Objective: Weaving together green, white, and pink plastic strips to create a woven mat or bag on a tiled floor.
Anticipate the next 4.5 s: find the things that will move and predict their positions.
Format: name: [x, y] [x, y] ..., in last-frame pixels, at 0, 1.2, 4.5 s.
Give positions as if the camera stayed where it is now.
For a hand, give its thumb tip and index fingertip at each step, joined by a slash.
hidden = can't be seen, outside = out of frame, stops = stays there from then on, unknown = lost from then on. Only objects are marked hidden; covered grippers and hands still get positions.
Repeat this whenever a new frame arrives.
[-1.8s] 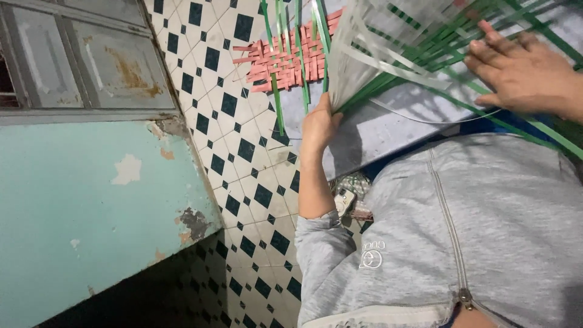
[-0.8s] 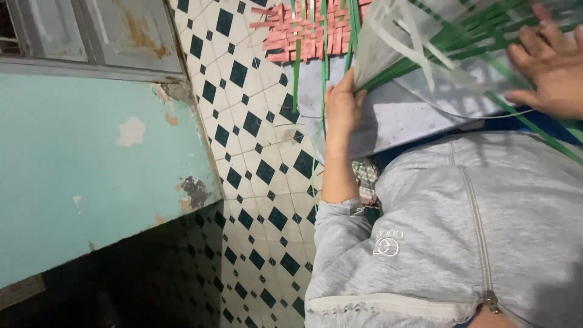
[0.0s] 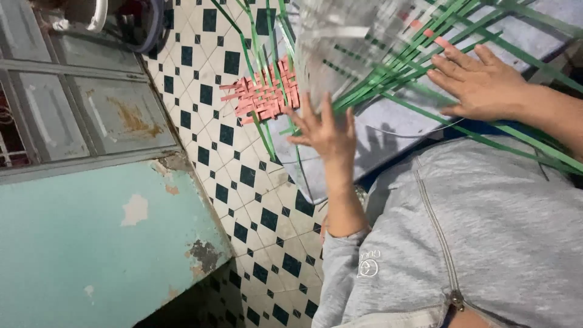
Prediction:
white and green woven mat: [373, 46] [369, 62] [354, 53]
thin white plastic strip: [414, 136] [414, 136] [437, 51]
left hand: [351, 101]/[328, 91] [443, 114]/[428, 81] [378, 63]/[378, 53]
right hand: [442, 115]/[428, 71] [455, 57]/[455, 57] [416, 36]/[407, 26]

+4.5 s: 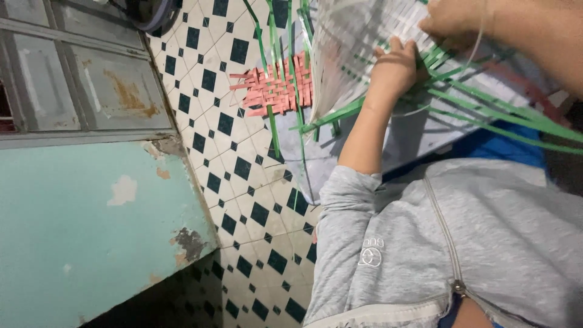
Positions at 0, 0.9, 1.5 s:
thin white plastic strip: [472, 56] [487, 42] [478, 78]
left hand: [406, 63]/[408, 52] [420, 69]/[410, 41] [427, 79]/[421, 61]
right hand: [449, 40]/[441, 29] [459, 43]/[424, 23] [451, 54]/[443, 36]

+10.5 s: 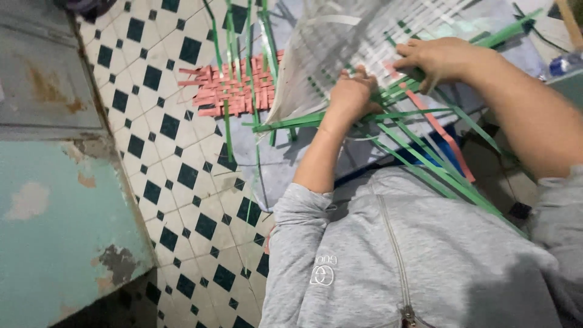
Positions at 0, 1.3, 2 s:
white and green woven mat: [369, 50] [369, 49] [355, 59]
thin white plastic strip: hidden [434, 73] [426, 62]
left hand: [380, 113]/[372, 79] [398, 105]/[376, 65] [348, 108]/[344, 91]
right hand: [426, 93]/[392, 64] [405, 76]/[410, 65] [405, 74]/[400, 64]

